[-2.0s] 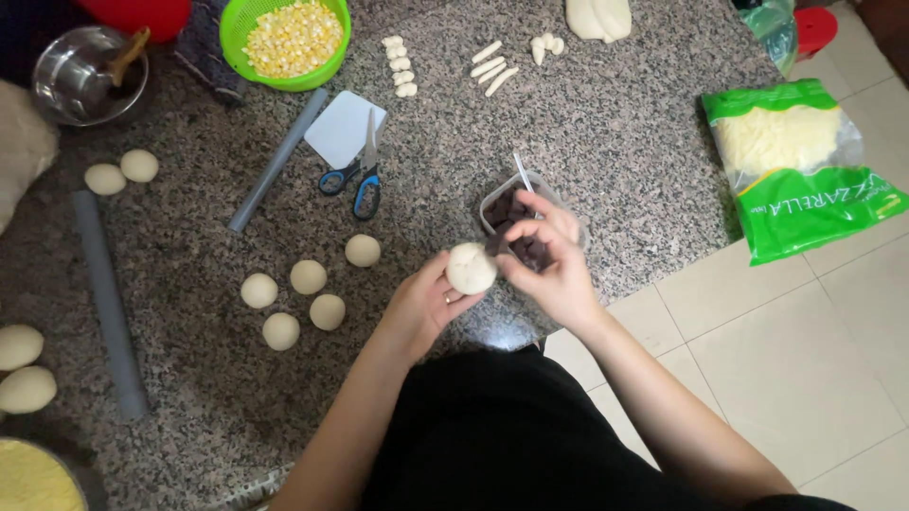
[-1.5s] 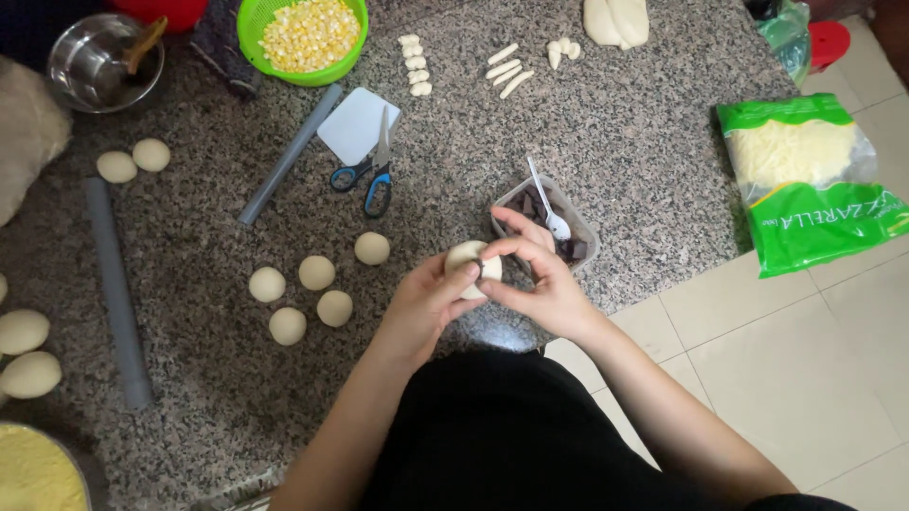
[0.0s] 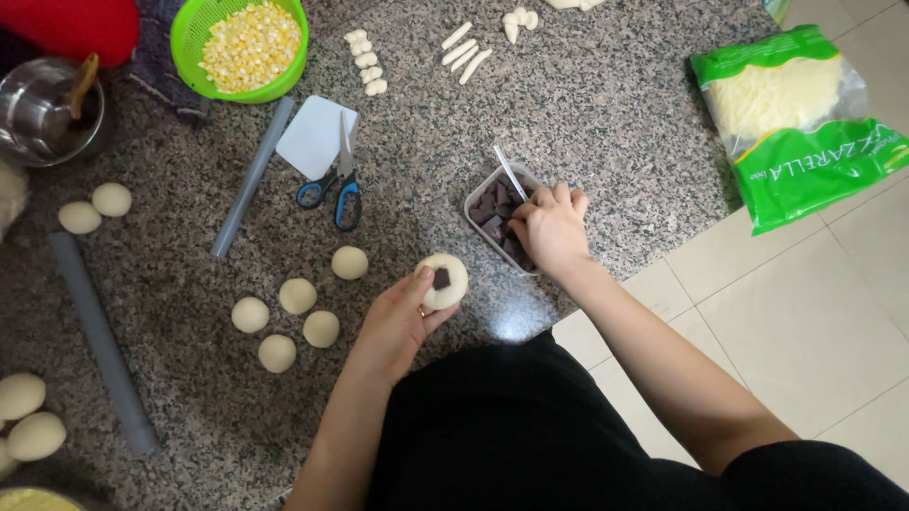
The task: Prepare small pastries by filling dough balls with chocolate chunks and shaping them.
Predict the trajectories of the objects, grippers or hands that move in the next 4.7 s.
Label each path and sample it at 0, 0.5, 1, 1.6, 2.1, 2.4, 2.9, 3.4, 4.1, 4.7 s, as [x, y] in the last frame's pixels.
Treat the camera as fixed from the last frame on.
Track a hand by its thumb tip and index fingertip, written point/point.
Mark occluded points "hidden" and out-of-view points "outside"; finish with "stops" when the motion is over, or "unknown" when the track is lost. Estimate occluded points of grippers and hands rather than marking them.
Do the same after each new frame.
white dough ball: [442, 281] [437, 264] [435, 261] [410, 266] [410, 270] [413, 271] [415, 273] [414, 274] [405, 278] [416, 279]
dark chocolate chunk: [440, 278] [444, 261] [442, 257] [414, 262] [413, 266] [416, 268] [416, 269] [416, 270] [405, 274] [415, 276]
white plastic spoon: [513, 177] [513, 177] [513, 177] [513, 177] [513, 177] [526, 176] [558, 192] [522, 189] [557, 205] [530, 189]
left hand: [424, 273]/[445, 270] [406, 259]/[433, 254] [422, 265]/[434, 249] [400, 268]/[412, 256] [393, 269]/[410, 261] [395, 268]/[412, 261] [396, 268]/[413, 262] [394, 268]/[414, 264] [386, 271]/[405, 265] [394, 273]/[416, 267]
right hand: [513, 228]/[521, 220] [465, 260]/[469, 254] [441, 269]/[456, 263] [517, 195]/[523, 187] [522, 205]/[529, 192] [535, 207]/[537, 201] [559, 209]/[555, 207] [556, 179]/[551, 171] [566, 195]/[569, 194] [542, 215]/[538, 201]

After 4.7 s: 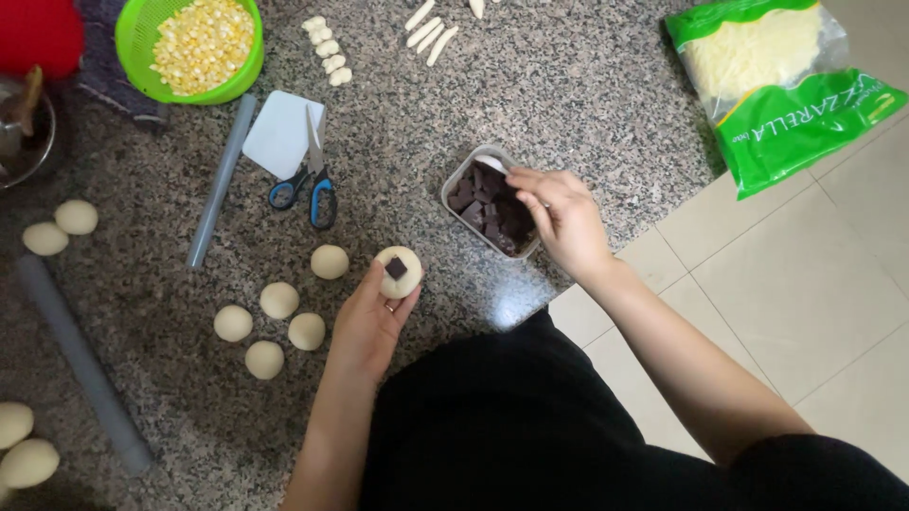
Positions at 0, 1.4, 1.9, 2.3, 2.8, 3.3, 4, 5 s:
white plastic spoon: [504, 170] [539, 194] [535, 202] [517, 211] [510, 191] [528, 178] [536, 180] [536, 180]
right hand: [518, 196]/[513, 181] [545, 215]/[538, 206] [544, 207]/[541, 200] [529, 224]/[523, 216] [523, 199]/[515, 192] [540, 173]/[548, 161] [566, 218]/[574, 207] [481, 234]/[476, 219]

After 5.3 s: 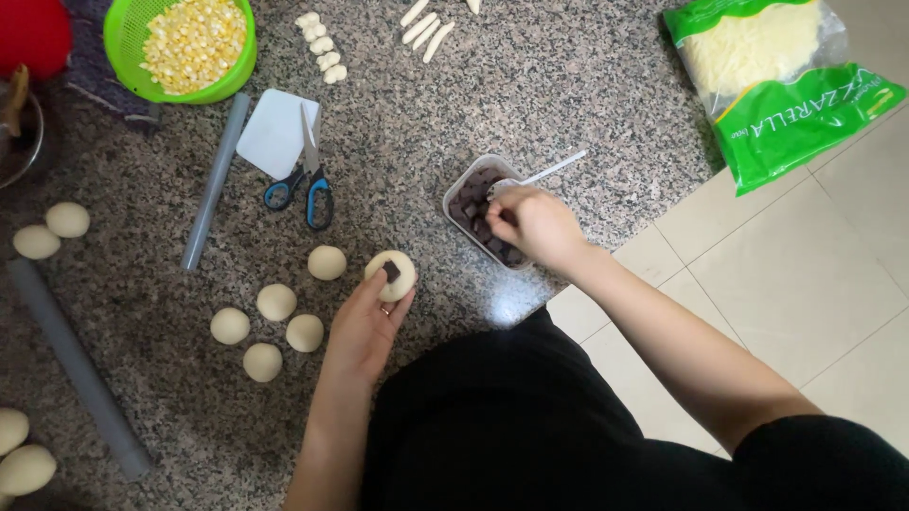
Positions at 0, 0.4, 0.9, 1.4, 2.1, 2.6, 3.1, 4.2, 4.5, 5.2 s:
right hand: [495, 226]/[499, 220] [525, 213]/[527, 208] [559, 205]/[561, 202] [530, 241]/[532, 218] [514, 238]/[516, 226] [510, 244]/[511, 233] [508, 235]/[511, 229] [535, 221]/[543, 213] [531, 238]/[537, 225] [519, 229]/[488, 213]

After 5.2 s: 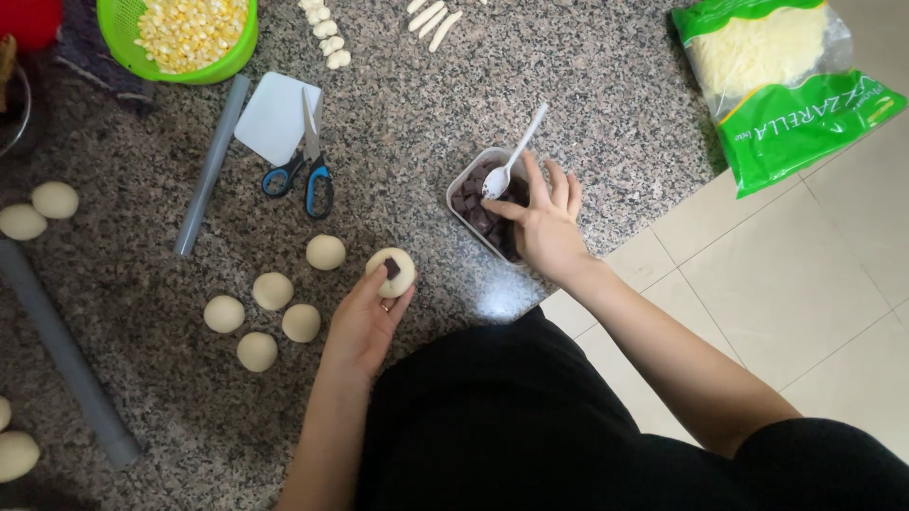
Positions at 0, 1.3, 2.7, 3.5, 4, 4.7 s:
white dough ball: [391, 271] [384, 268] [413, 243] [424, 258] [425, 261] [436, 262]
dark chocolate chunk: [392, 268] [386, 264] [422, 236] [426, 257] [430, 262] [435, 262]
left hand: [378, 271]/[392, 262] [373, 267]/[388, 257] [403, 254]/[404, 222] [412, 259]/[421, 239] [425, 265]/[421, 228] [427, 269]/[408, 207]
right hand: [519, 228]/[489, 210] [507, 227]/[505, 224] [419, 258]/[434, 247] [450, 281]/[433, 231] [442, 276]/[442, 244] [447, 265]/[448, 251]

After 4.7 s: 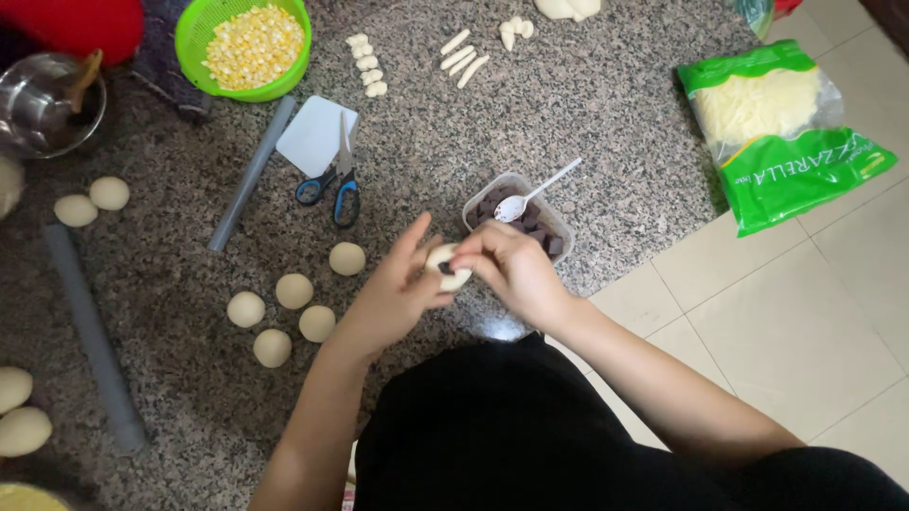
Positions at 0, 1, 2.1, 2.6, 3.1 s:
white dough ball: [447, 267] [409, 267] [393, 282] [396, 269] [393, 286]
dark chocolate chunk: [446, 267] [412, 260] hidden hidden hidden
left hand: [438, 272]/[426, 216] [374, 238]/[431, 260] [356, 251]/[414, 284] [352, 247]/[406, 286] [353, 240]/[416, 293]
right hand: [458, 269]/[460, 256] [420, 283]/[411, 242] [406, 284]/[407, 255] [407, 275]/[414, 259] [405, 290]/[410, 282]

